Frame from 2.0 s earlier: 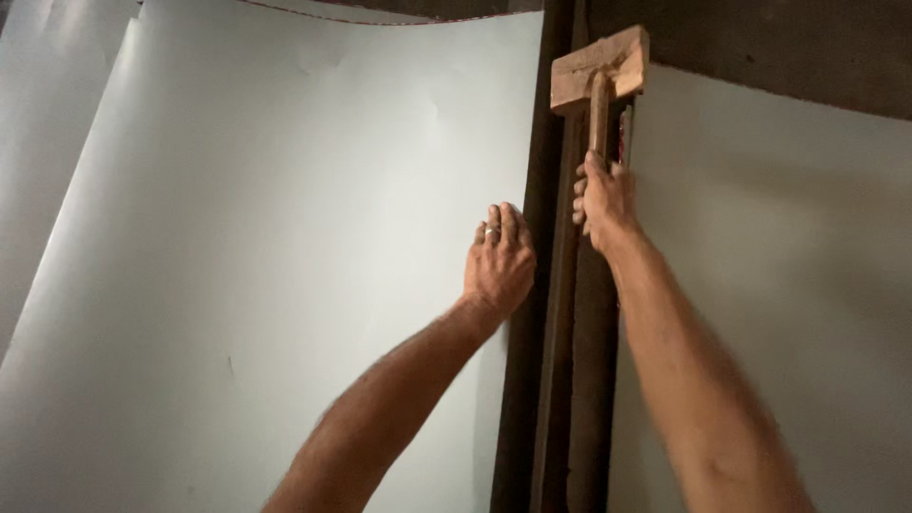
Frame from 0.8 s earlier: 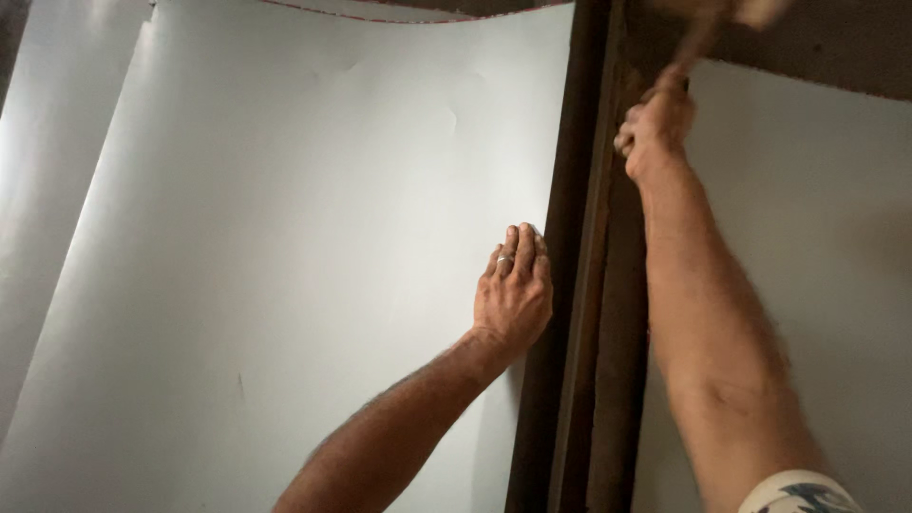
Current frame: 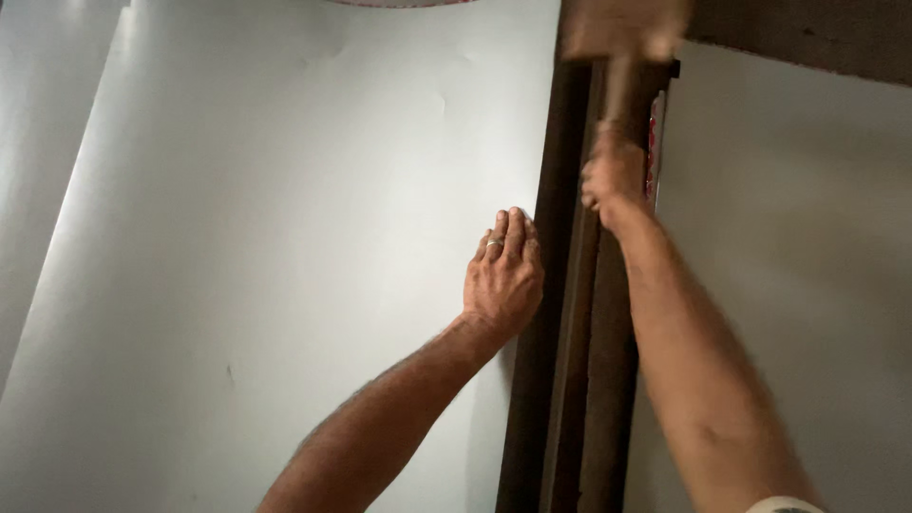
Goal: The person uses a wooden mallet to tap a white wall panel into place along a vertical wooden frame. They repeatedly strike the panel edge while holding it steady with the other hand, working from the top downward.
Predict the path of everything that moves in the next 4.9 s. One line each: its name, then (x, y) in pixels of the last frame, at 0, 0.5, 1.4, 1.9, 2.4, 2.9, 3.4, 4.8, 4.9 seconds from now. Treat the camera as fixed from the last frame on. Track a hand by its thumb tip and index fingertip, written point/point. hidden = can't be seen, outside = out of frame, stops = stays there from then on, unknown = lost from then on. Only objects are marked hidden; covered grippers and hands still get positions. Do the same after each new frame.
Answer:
wooden mallet: (624, 46) (599, 71) (671, 39) (671, 42) (650, 54) (619, 88) (793, 89) (724, 199) (609, 153)
right hand: (637, 104)/(617, 140) (568, 119)/(569, 143) (642, 85)/(616, 125) (661, 99)/(641, 123) (640, 128)/(620, 163) (652, 135)/(610, 162) (667, 159)/(643, 174) (668, 232)/(626, 245) (647, 217)/(609, 237)

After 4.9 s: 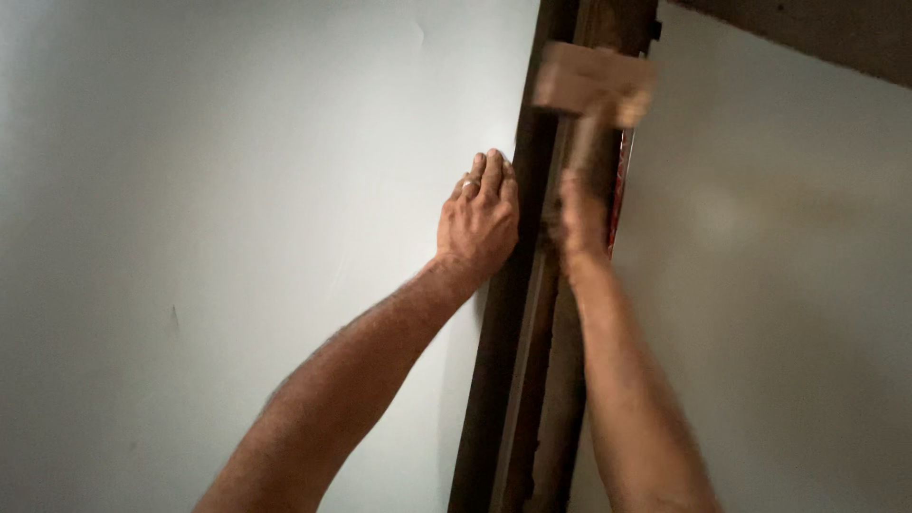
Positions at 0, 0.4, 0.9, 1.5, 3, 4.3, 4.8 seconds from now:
wooden mallet: (594, 97) (687, 108) (570, 80) (632, 162) (654, 349) (757, 317) (718, 260)
left hand: (503, 201)/(504, 161) (500, 201)/(502, 162) (497, 202)/(496, 162) (479, 339)/(492, 231) (470, 330)/(488, 230) (474, 334)/(489, 234) (475, 337)/(491, 235)
right hand: (632, 165)/(593, 188) (633, 138)/(600, 163) (561, 131)/(547, 165) (616, 237)/(598, 254) (594, 427)/(574, 436) (666, 335)/(622, 333) (630, 301)/(601, 314)

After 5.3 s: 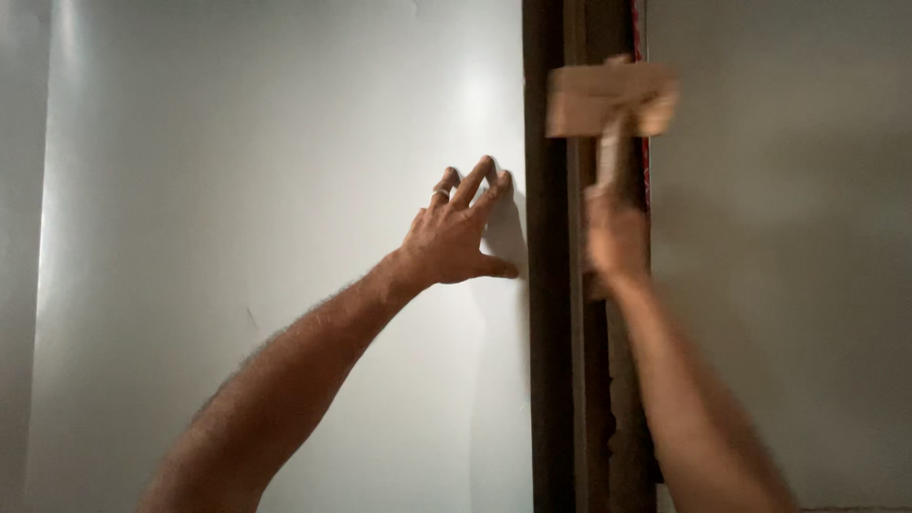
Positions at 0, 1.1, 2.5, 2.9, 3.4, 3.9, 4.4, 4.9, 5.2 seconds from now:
wooden mallet: (614, 114) (583, 194) (580, 295) (691, 282) (592, 260) (752, 259) (599, 202) (588, 283) (678, 378)
left hand: (510, 281)/(505, 178) (506, 281)/(505, 178) (507, 256)/(524, 173) (511, 260)/(515, 147) (509, 263)/(510, 151) (515, 267)/(508, 159) (513, 271)/(508, 162) (529, 415)/(524, 327) (530, 441)/(514, 331)
right hand: (603, 181)/(597, 217) (578, 267)/(584, 293) (597, 377)/(587, 395) (648, 351)/(626, 375) (633, 332)/(609, 356) (664, 300)/(631, 320) (579, 271)/(579, 299) (582, 365)/(584, 378) (669, 472)/(662, 478)

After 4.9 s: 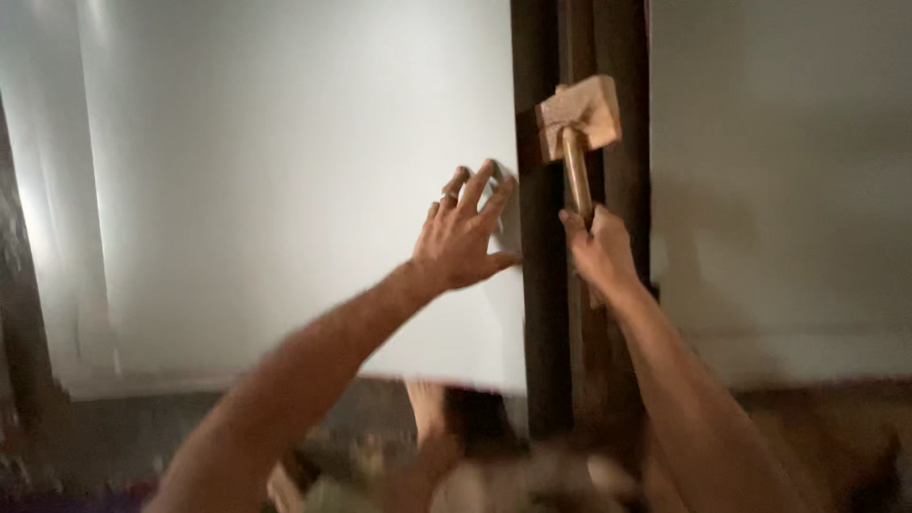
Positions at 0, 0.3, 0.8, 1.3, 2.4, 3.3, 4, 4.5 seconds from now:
wooden mallet: (573, 131) (647, 191) (670, 198) (695, 242) (621, 345) (629, 320) (756, 326) (615, 268)
left hand: (515, 264)/(509, 179) (515, 286)/(499, 182) (513, 291)/(498, 192) (509, 291)/(496, 193) (495, 301)/(515, 217) (494, 307)/(509, 218) (501, 308)/(511, 217) (502, 310)/(511, 217)
right hand: (566, 213)/(571, 233) (636, 284)/(634, 301) (604, 278)/(611, 280) (614, 331)/(621, 337) (607, 419)/(597, 439) (613, 390)/(599, 400) (664, 373)/(640, 384) (635, 337)/(613, 356)

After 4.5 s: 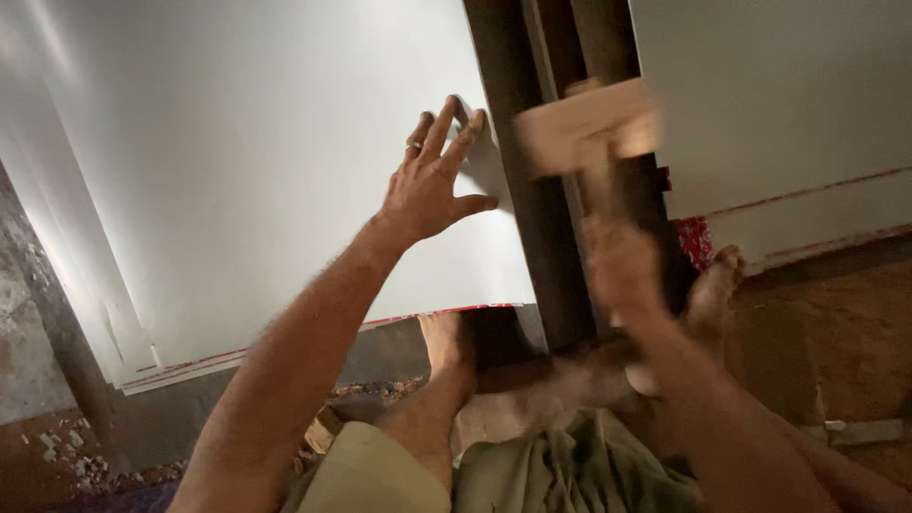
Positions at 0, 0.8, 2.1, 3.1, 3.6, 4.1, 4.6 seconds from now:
wooden mallet: (593, 143) (694, 117) (549, 40) outside (725, 192) (658, 288) (695, 390)
left hand: (493, 213)/(481, 116) (497, 203)/(482, 107) (506, 162)/(448, 84) (508, 164)/(450, 84) (505, 216)/(515, 186) (506, 215)/(515, 186) (511, 212)/(520, 181)
right hand: (625, 207)/(607, 230) (642, 179)/(620, 206) (578, 103)/(574, 151) (541, 43)/(541, 75) (622, 250)/(633, 261) (665, 380)/(675, 368) (633, 359)/(651, 349)

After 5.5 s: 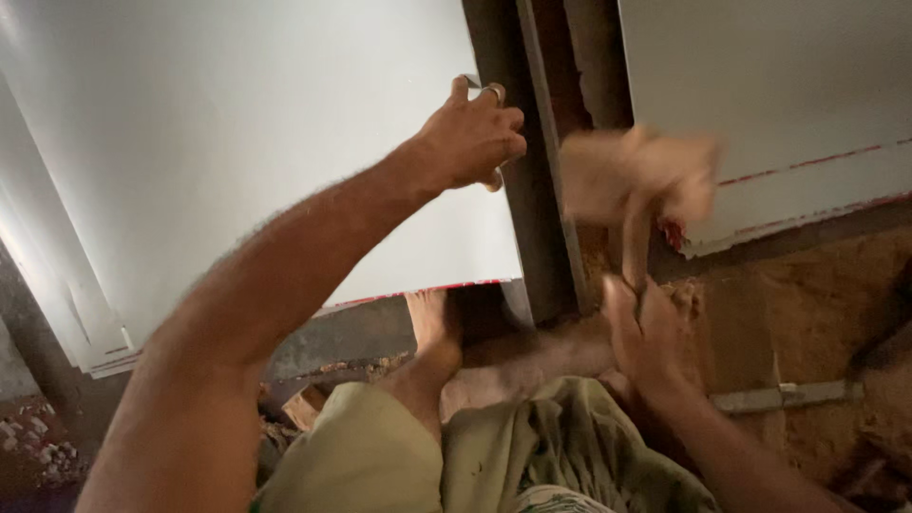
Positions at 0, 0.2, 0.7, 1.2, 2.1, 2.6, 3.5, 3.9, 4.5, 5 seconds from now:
wooden mallet: (640, 191) (580, 129) (564, 147) outside outside outside outside outside outside outside
left hand: (490, 193)/(502, 164) (490, 189)/(503, 144) outside outside outside outside outside outside outside outside
right hand: (610, 284)/(618, 292) (523, 241)/(555, 235) (531, 183)/(561, 178) (562, 15)/(555, 37) outside outside outside outside outside outside

